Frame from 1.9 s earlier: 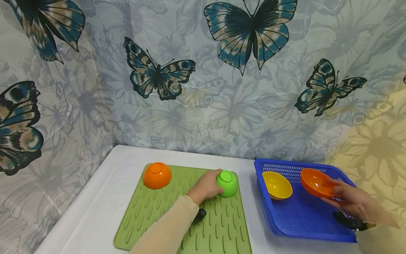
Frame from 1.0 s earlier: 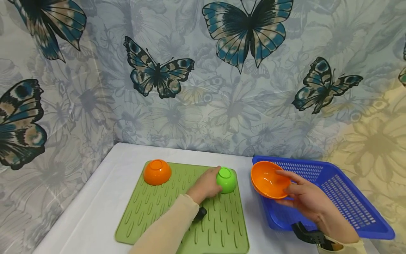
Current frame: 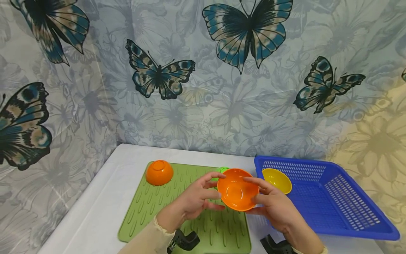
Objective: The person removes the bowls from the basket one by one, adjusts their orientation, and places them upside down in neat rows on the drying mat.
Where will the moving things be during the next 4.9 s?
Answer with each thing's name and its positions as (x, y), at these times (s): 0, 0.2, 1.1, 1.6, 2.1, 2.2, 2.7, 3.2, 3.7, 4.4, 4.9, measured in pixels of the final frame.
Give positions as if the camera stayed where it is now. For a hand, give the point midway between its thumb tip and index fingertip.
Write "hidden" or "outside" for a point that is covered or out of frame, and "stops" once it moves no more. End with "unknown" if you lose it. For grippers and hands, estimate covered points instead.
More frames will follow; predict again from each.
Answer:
large orange bowl: (238, 189) (237, 190) (218, 188) (214, 191) (217, 196) (218, 199) (222, 209) (224, 218) (227, 223) (222, 210) (210, 210)
left hand: (230, 187) (230, 187) (214, 187) (212, 193) (216, 216) (216, 219) (224, 233) (228, 244) (230, 249) (226, 223) (216, 209)
right hand: (251, 189) (249, 190) (252, 182) (256, 180) (250, 185) (248, 186) (241, 189) (237, 198) (238, 203) (235, 197) (223, 200)

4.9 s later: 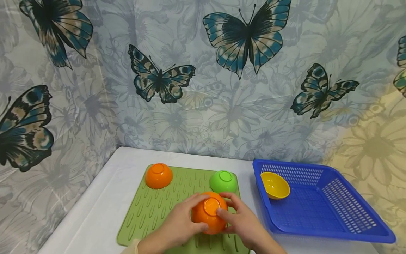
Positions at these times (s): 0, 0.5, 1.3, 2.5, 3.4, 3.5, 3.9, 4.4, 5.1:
large orange bowl: (210, 212) (194, 219) (157, 213) (148, 214) stops
left hand: (215, 212) (198, 217) (160, 209) (148, 213) (152, 211) stops
right hand: (223, 202) (207, 213) (169, 207) (161, 210) (161, 211) (161, 211) (169, 198) (278, 166) (296, 191)

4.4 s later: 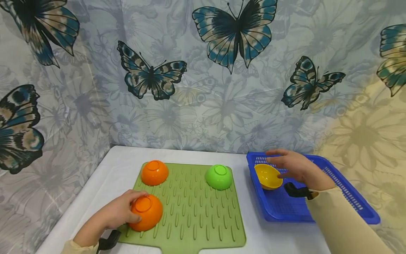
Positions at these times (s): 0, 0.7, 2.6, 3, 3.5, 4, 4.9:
yellow bowl: (268, 176) (271, 178) hidden (301, 176) (284, 176) (274, 180) (256, 186)
right hand: (270, 158) (288, 182) unknown

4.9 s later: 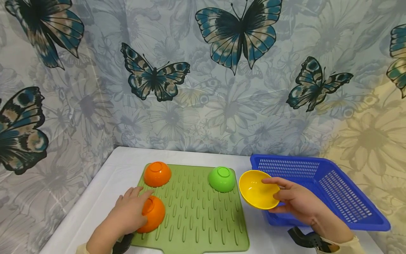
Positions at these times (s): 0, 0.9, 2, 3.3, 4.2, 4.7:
yellow bowl: (259, 190) (224, 206) (215, 205) (224, 222) (223, 216) (225, 213)
left hand: (157, 205) (216, 202) (216, 210) (231, 249) (229, 220) (229, 213)
right hand: (273, 189) (237, 206) (245, 191) (236, 203) (236, 206) (237, 207)

